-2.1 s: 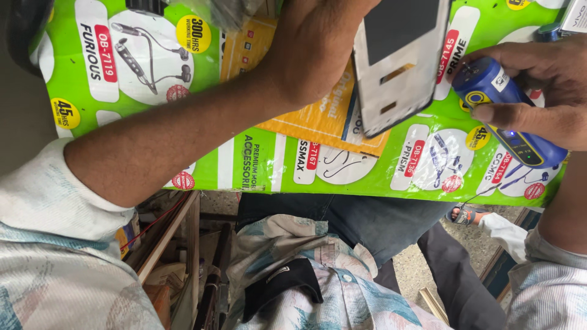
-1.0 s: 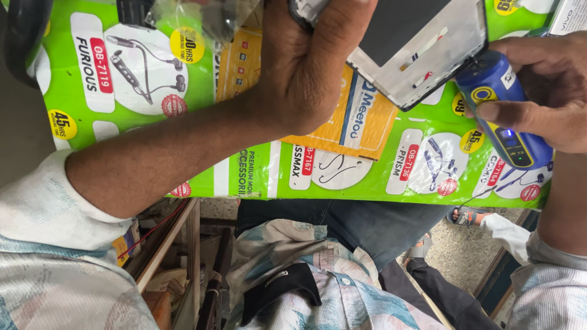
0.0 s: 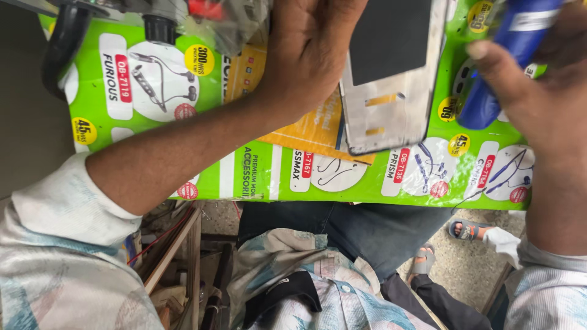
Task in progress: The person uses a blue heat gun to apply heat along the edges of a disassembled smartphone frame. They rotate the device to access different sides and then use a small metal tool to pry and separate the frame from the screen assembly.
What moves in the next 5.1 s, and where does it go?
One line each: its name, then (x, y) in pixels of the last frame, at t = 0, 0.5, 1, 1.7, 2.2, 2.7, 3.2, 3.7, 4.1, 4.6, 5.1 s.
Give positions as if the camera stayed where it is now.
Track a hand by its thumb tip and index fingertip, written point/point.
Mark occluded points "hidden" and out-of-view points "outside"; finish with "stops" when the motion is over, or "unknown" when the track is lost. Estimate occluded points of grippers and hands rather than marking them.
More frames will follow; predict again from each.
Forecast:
smartphone frame: (393, 60) (347, 87) (349, 71) (397, 64) (415, 64) outside (454, 11) (439, 38) (440, 49) (445, 48) (451, 32)
blue handheld electric tool: (506, 55) (538, 130) stops
left hand: outside/(352, 19) outside/(362, 9) outside (355, 13)/outside (356, 27)/outside outside (390, 23)/outside (398, 36)/(378, 8) (398, 45)/(366, 17) (378, 4)/outside (367, 9)/outside
right hand: (490, 70)/(520, 36) (426, 140)/(460, 109) (361, 171)/(383, 133) (430, 128)/(452, 102) (457, 126)/(470, 98) outside (476, 28)/(515, 4) (460, 63)/(501, 42) (449, 74)/(507, 57) (490, 71)/(539, 11) (554, 22)/(538, 29)

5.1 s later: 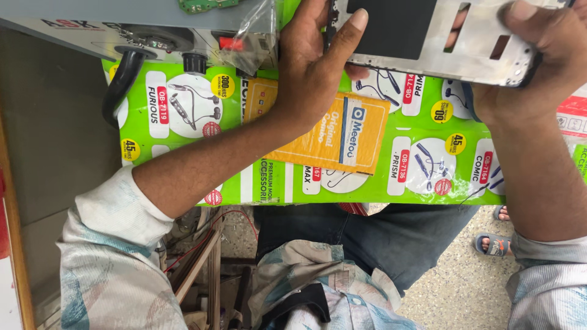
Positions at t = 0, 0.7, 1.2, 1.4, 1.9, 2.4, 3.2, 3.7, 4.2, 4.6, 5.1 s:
smartphone frame: (433, 35) (476, 52) (477, 58) (471, 55) (403, 94) (433, 90) (433, 94) (448, 47) (462, 12) (452, 26) (392, 102)
left hand: (360, 21)/outside (380, 81)/outside (367, 87)/(360, 7) (370, 36)/outside (332, 0)/(383, 26) outside/(387, 33) outside/(389, 30) (332, 7)/(378, 6) (346, 17)/(350, 35) outside/(341, 1) (349, 0)/(383, 37)
right hand: (521, 20)/(510, 27) (526, 31)/(506, 37) (530, 31)/(500, 34) (529, 41)/(495, 35) (424, 134)/(431, 95) (444, 134)/(455, 85) (454, 140)/(460, 84) (549, 67)/(486, 56) outside (551, 43)/outside (391, 175)/(429, 114)

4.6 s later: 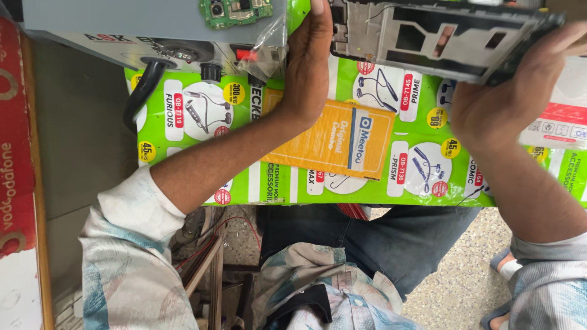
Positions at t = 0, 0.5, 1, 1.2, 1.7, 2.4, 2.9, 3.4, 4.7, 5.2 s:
smartphone frame: (440, 39) (389, 104) (399, 112) (399, 112) (406, 112) (410, 111) (412, 114) (414, 115) stops
left hand: (321, 9)/(344, 18) (350, 17)/(381, 49) (365, 30)/(377, 70) (369, 32)/(365, 75) (370, 32)/(360, 76) (371, 38)/(396, 50) (373, 37)/(391, 52) (372, 41)/(387, 61) (374, 39)/(390, 57) (375, 41)/(387, 49)
right hand: (526, 53)/(556, 11) (389, 167)/(421, 113) (397, 191)/(433, 121) (398, 191)/(433, 123) (410, 179)/(441, 115) (415, 177)/(439, 110) (414, 178)/(442, 112) (419, 179)/(445, 109) (417, 175)/(440, 113) (413, 169)/(437, 115)

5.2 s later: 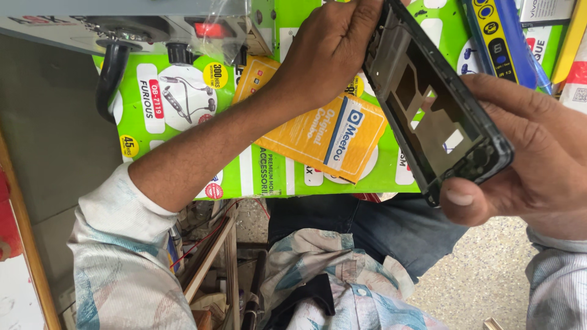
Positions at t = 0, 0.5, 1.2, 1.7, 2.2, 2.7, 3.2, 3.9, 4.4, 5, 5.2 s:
smartphone frame: (434, 101) (431, 102) (425, 101) (434, 109) (432, 110) (426, 107) (438, 116) (398, 72) (394, 93) (392, 88) (404, 92)
left hand: outside/(396, 7) outside/(387, 26) outside/(389, 6) (380, 3)/(367, 44) (380, 2)/(366, 42) (379, 0)/(368, 37) (388, 11)/(365, 56) outside/(370, 7) outside/(378, 5) outside/(385, 2) outside/(389, 5)
right hand: (425, 171)/(461, 98) (430, 176)/(463, 99) (420, 174)/(453, 101) (433, 209)/(458, 106) (439, 217)/(462, 102) (433, 216)/(459, 106) (453, 223)/(476, 113) (413, 141)/(430, 90) (416, 163)/(421, 122) (400, 166)/(420, 110) (399, 177)/(429, 98)

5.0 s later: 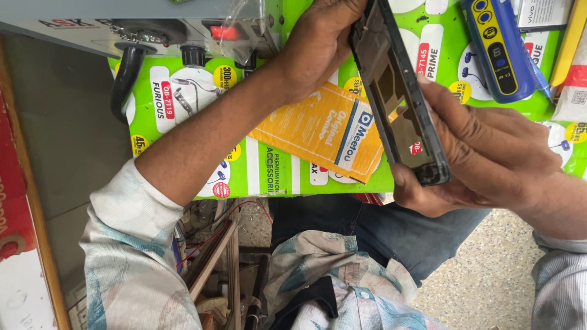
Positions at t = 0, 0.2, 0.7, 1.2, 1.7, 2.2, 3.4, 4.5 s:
smartphone frame: (396, 87) (407, 91) (416, 93) (426, 94) (432, 98) (439, 100) (448, 25) (410, 13)
left hand: outside/(389, 7) outside/(393, 9) outside/(396, 13) outside/(407, 9) (372, 2)/(373, 29) (379, 3)/(385, 27) (373, 10)/outside (383, 53)/(385, 27)
right hand: (404, 162)/(423, 106) (403, 172)/(432, 95) (426, 184)/(451, 81) (448, 191)/(458, 77) (451, 193)/(457, 76) (448, 191)/(456, 80) outside (512, 1)/outside

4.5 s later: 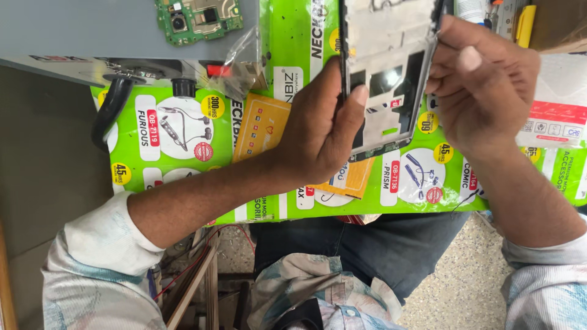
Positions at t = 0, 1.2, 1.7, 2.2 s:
smartphone frame: (387, 66) (368, 110) (355, 143) (366, 136)
left hand: (365, 98)/(366, 76) (344, 118)/(342, 81) (339, 147)/(335, 93) (343, 144)/(335, 88)
right hand: (469, 60)/(444, 35) (391, 93)/(400, 95) (350, 69)/(358, 66) (371, 86)/(376, 79)

